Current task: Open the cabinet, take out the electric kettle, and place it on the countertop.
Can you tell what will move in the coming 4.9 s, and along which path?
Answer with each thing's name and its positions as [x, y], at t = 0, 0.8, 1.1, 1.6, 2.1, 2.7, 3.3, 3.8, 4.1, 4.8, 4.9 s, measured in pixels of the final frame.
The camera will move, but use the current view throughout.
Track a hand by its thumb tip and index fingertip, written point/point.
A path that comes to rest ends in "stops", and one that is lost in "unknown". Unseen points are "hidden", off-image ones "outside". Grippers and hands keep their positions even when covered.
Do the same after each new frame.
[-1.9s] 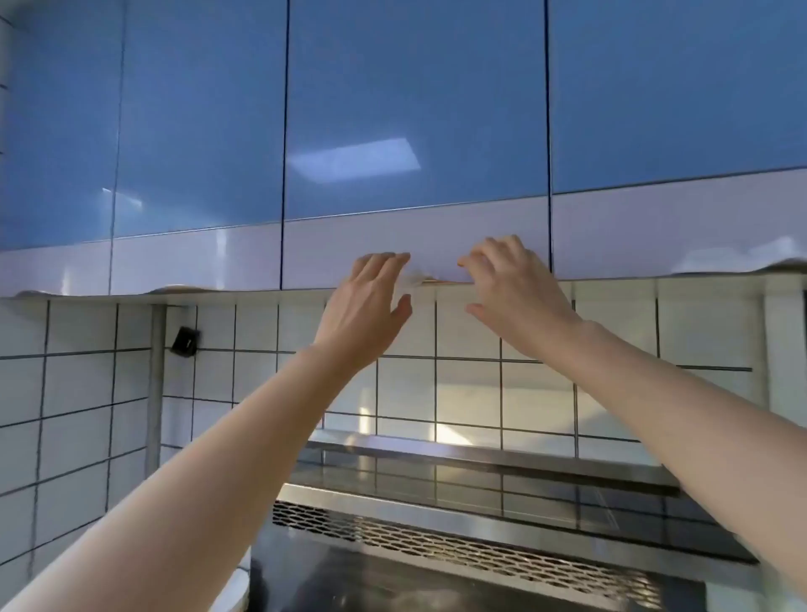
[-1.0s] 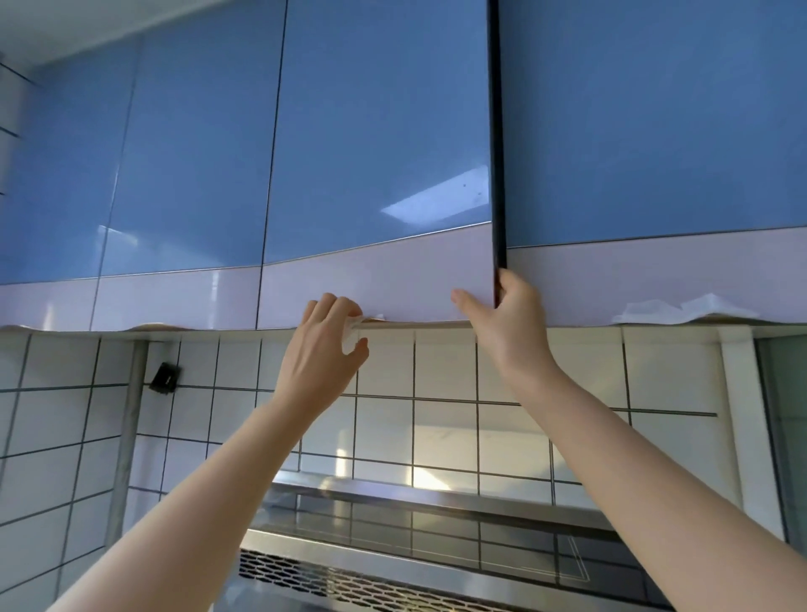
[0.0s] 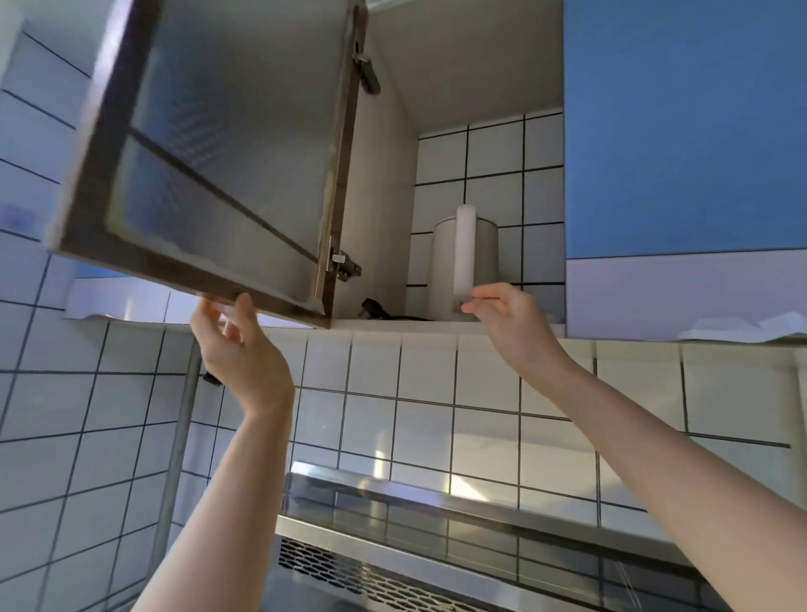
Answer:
blue cabinet door: [227, 145] [210, 172] [210, 172] [210, 172] [210, 172] [210, 172] [210, 172] [210, 172] [210, 172] hidden hidden
white electric kettle: [462, 265] [462, 265] [462, 265] [453, 259] [457, 251] [438, 189] [468, 221] [638, 486] outside hidden hidden
left hand: [240, 296]/[225, 293] [326, 340]/[319, 338] [403, 266]/[405, 266] [420, 254]/[424, 280] [429, 230]/[434, 262] [395, 174]/[421, 199] [382, 184]/[413, 220] [355, 300]/[400, 332] [255, 427]/[278, 424] unknown
right hand: [469, 301]/[467, 293] [472, 279]/[470, 272] [462, 251]/[477, 250] [457, 225]/[449, 247] [476, 200]/[458, 232] [473, 137]/[454, 179] [543, 165]/[504, 219] [578, 308]/[536, 374] [504, 397]/[463, 480] unknown

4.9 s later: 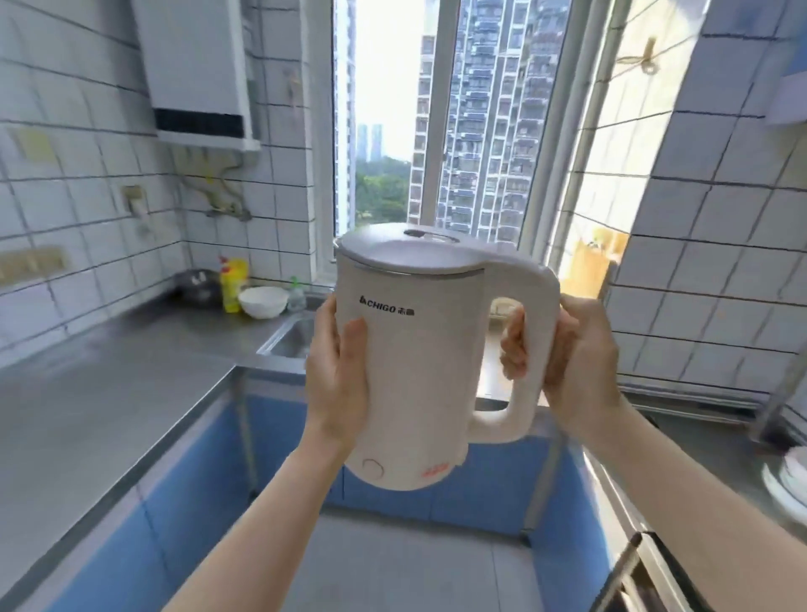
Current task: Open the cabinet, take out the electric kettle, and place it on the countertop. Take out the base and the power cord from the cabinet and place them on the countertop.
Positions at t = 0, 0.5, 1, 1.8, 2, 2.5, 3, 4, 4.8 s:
white electric kettle: [411, 360] [157, 352] [121, 325] [54, 323] [54, 329] [55, 340] [54, 345] [40, 350] [40, 350]
left hand: [355, 308]/[364, 299] [106, 328]/[121, 330] [47, 322]/[81, 323] outside/[28, 305] outside/[22, 315] [3, 330]/[15, 336] [9, 333]/[9, 347] [39, 363]/[41, 360] [173, 387]/[180, 382]
right hand: [552, 297]/[513, 336] [260, 304]/[242, 320] [180, 273]/[175, 293] [102, 291]/[106, 304] [96, 300]/[100, 313] [85, 315]/[94, 321] [84, 322]/[94, 329] [116, 336]/[109, 340] [228, 379]/[225, 381]

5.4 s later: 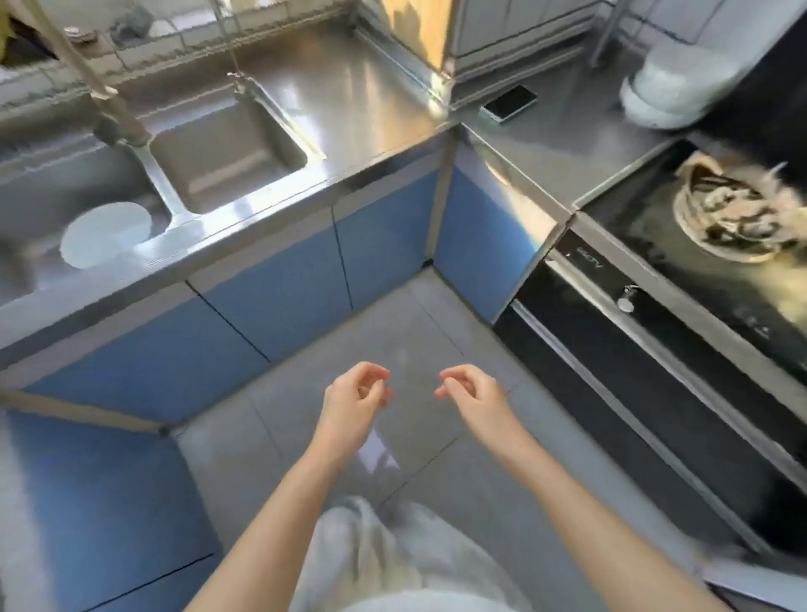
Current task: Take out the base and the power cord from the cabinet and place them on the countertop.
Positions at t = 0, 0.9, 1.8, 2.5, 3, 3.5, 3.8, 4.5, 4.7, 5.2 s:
left hand: [376, 387]/[392, 383] outside unknown
right hand: [447, 381]/[439, 380] outside unknown

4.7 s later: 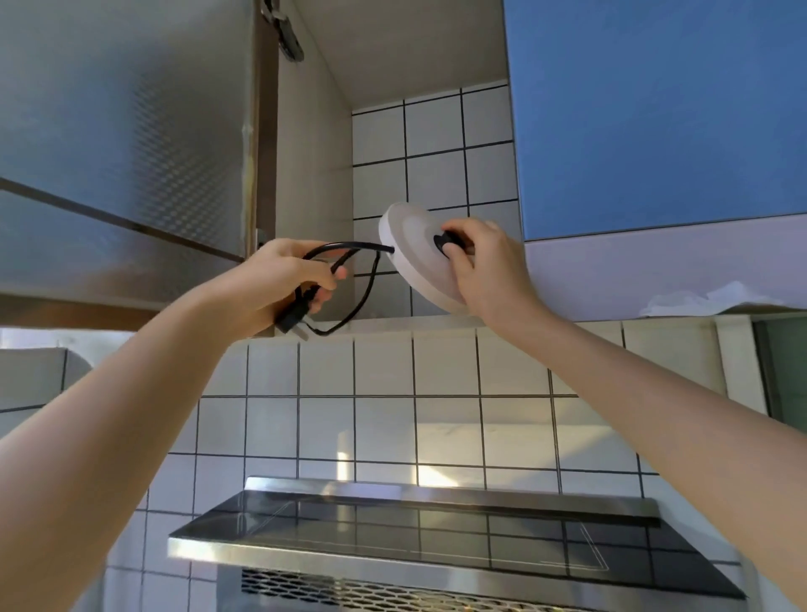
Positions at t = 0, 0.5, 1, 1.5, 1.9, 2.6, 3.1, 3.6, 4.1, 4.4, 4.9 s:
blue cabinet door: [132, 151] [132, 151] [132, 151] [90, 113] [14, 83] [347, 122] [409, 159] [420, 194] [442, 220] [442, 220] hidden
round white kettle base: [427, 257] [332, 373] outside outside outside [218, 553] [387, 513] [384, 480] [369, 509] outside outside
black power cord with plug: [328, 284] [185, 432] outside hidden outside outside [319, 541] [320, 506] [275, 563] outside hidden
left hand: [338, 283]/[354, 265] [285, 329]/[274, 357] outside outside outside [166, 475]/[167, 500] [342, 452]/[337, 477] [338, 431]/[338, 450] [301, 468]/[301, 496] [196, 601]/outside unknown
right hand: [451, 239]/[442, 227] [359, 371]/[356, 346] [73, 519]/[107, 504] outside outside [442, 293]/[426, 321] [500, 313]/[491, 333] [503, 317]/[498, 325] [407, 453]/[398, 481] [348, 585]/[330, 592] outside

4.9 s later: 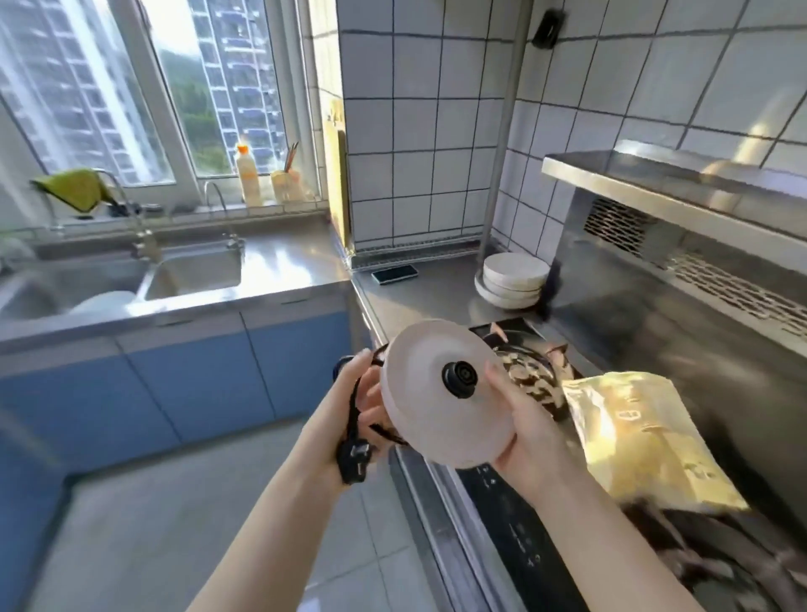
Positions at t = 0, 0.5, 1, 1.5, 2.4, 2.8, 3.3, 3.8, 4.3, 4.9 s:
round white kettle base: [449, 392] outside outside outside outside outside outside outside outside outside
black power cord with plug: [356, 427] outside outside outside outside outside outside outside outside outside
left hand: [373, 353]/[366, 389] outside outside outside outside outside outside outside outside outside
right hand: [483, 366]/[469, 359] [293, 559]/[285, 556] outside outside outside outside outside outside outside outside

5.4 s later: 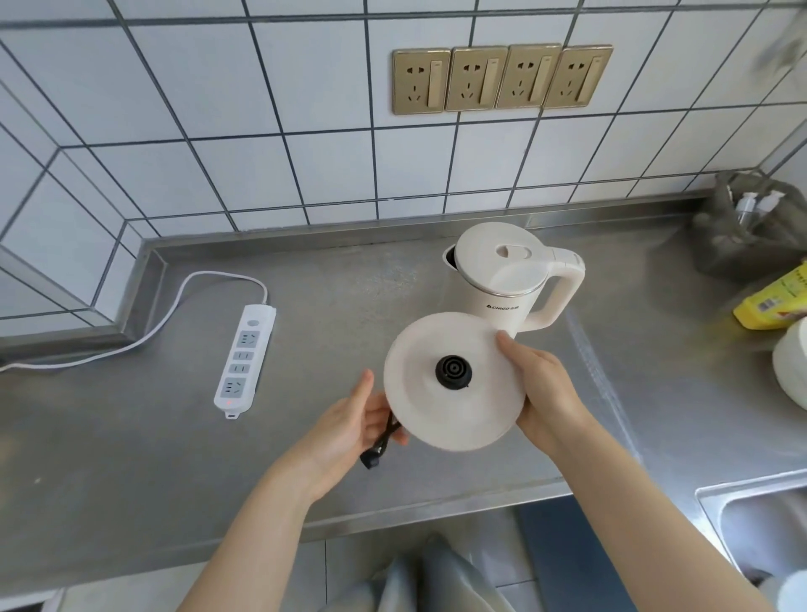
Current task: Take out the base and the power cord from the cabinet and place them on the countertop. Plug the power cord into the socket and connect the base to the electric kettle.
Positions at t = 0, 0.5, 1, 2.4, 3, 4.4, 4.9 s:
round white kettle base: [454, 380] [459, 385] [496, 423] [520, 415] [514, 400] hidden hidden
black power cord with plug: [382, 442] [373, 432] [311, 378] [325, 392] [314, 392] [338, 374] [335, 342]
left hand: [368, 369]/[415, 404] [388, 389]/[398, 398] [296, 339]/[300, 331] [322, 368]/[329, 371] [309, 360]/[320, 346] [242, 371]/[226, 338] [235, 370]/[223, 320]
right hand: [498, 336]/[476, 342] [499, 330]/[471, 335] [534, 388]/[518, 394] [562, 421]/[546, 407] [417, 369]/[426, 381] [253, 331]/[250, 328] [263, 336]/[267, 339]

